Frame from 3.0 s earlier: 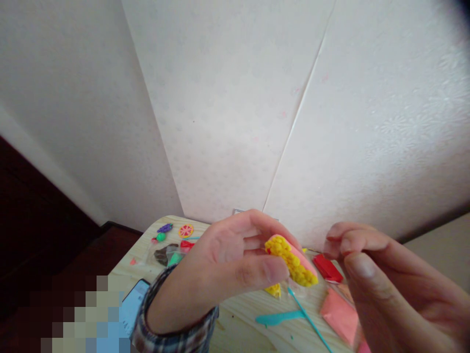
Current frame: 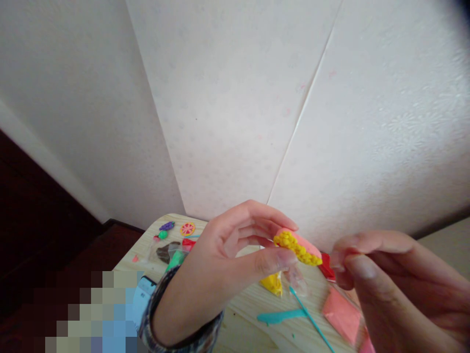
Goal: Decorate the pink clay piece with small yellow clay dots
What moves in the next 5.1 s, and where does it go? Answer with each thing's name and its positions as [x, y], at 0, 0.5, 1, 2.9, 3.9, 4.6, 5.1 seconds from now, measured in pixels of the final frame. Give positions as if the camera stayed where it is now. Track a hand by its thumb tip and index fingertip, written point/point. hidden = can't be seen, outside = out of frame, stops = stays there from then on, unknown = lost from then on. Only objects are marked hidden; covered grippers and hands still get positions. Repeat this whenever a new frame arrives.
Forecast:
pink clay piece with yellow dots: [298, 247] [299, 245] [298, 242] [299, 236] [326, 285] [318, 272] [317, 275]
tiny yellow clay bit: hidden [366, 262] [318, 248] hidden hidden hidden hidden
left hand: [308, 256]/[301, 237] [302, 255]/[297, 239] [303, 252]/[299, 239] [311, 245]/[299, 234] [338, 305]/[331, 267] [331, 289]/[322, 264] [318, 283]/[307, 264]

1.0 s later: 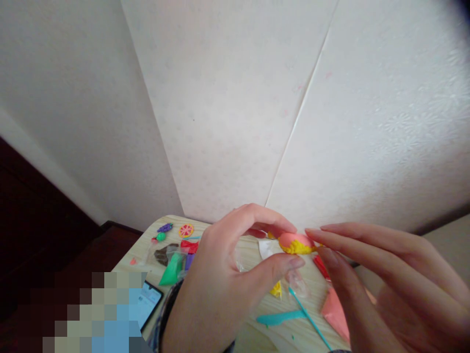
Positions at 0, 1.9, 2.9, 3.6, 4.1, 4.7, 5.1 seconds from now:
pink clay piece with yellow dots: [296, 243] [297, 238] [325, 288] [317, 275] [316, 278] stops
left hand: [301, 253]/[298, 240] [309, 247]/[297, 236] unknown
right hand: [322, 254]/[313, 241] [342, 268]/[324, 234] [322, 267]/[324, 272] [324, 256]/[320, 265] [324, 257]/[323, 260] [318, 263]/[314, 264] [341, 256]/[337, 251]

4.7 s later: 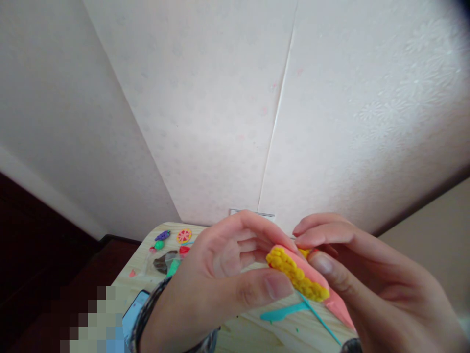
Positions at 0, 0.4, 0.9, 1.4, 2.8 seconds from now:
left hand: [298, 280]/[296, 260] [303, 286]/[295, 259] [294, 272]/[287, 253] [300, 274]/[296, 257] [301, 277]/[292, 257]
right hand: [303, 255]/[299, 257] [327, 246]/[322, 242] [349, 245]/[326, 233] [353, 240]/[346, 236] [341, 243]/[341, 241]

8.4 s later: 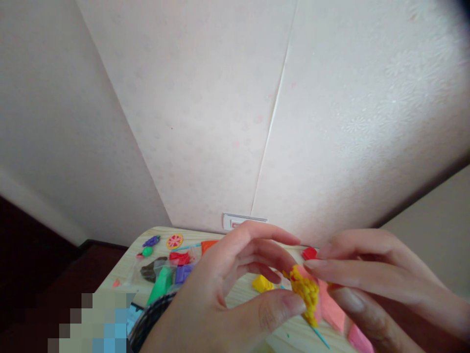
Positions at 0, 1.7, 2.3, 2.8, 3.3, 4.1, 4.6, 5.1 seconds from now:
pink clay piece with yellow dots: [305, 293] [297, 285] [280, 274] [262, 274] [279, 289] [290, 305] [286, 299] [282, 292]
tiny yellow clay bit: [330, 285] hidden hidden hidden [284, 266] [288, 272] [287, 267] [321, 262]
left hand: [315, 295]/[303, 249] [307, 282]/[295, 244] [290, 269]/[284, 251] [274, 263]/[264, 237] [282, 289]/[280, 259] [293, 310]/[291, 270] [287, 309]/[288, 269] [286, 298]/[286, 269]

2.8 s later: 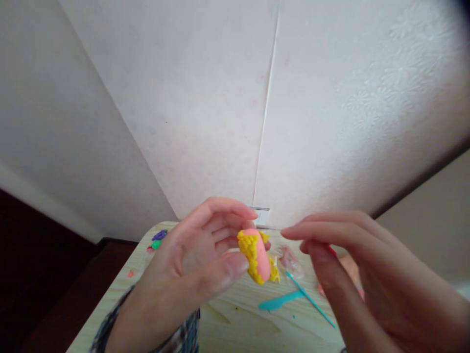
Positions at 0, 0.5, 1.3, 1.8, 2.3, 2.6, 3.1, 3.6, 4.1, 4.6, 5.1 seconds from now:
pink clay piece with yellow dots: [254, 255] [271, 268] [281, 282] [279, 278] [275, 271] [273, 271] [274, 270] [275, 266] [275, 265] [277, 266] [277, 257]
tiny yellow clay bit: hidden [281, 249] [285, 254] [284, 250] [317, 243] [344, 237] [397, 225] [382, 237] hidden hidden hidden
left hand: [265, 244]/[258, 221] [274, 268]/[274, 241] [284, 287]/[284, 250] [279, 287]/[281, 250] [278, 277]/[280, 250] [281, 274]/[281, 252] [279, 275]/[281, 252] [280, 267]/[277, 246] [281, 269]/[274, 246] [280, 272]/[273, 251] [280, 259]/[268, 241]
right hand: [321, 241]/[292, 244] [281, 253]/[275, 251] [286, 246]/[292, 269] [292, 243]/[286, 256] [323, 240]/[311, 235] [359, 221]/[345, 226] [392, 206]/[382, 217] [375, 226]/[371, 246] [341, 256]/[324, 251] [327, 281]/[308, 271] [302, 278]/[295, 273]

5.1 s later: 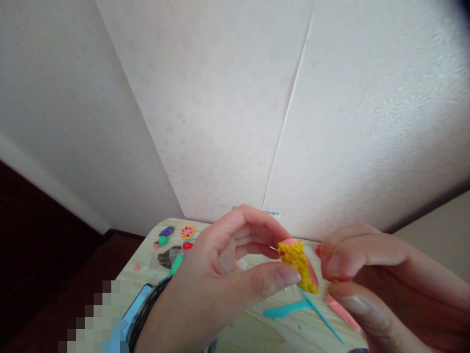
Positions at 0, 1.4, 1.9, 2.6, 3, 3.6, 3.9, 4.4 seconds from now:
pink clay piece with yellow dots: [299, 265] [322, 293] [325, 294] [323, 283] [317, 272] [298, 251] [305, 259] [309, 260]
left hand: [304, 268]/[288, 248] [316, 284]/[349, 258] [319, 288]/[382, 268] [336, 293]/[333, 263] [327, 303]/[317, 244] [303, 248]/[310, 242] [322, 266]/[316, 250] [327, 269]/[320, 252]
right hand: [332, 290]/[318, 283] [350, 290]/[336, 291] [343, 284]/[343, 277] [343, 272]/[333, 268] [340, 268]/[321, 253] [331, 251]/[317, 244] [316, 260]/[308, 264] [321, 250]/[319, 261]

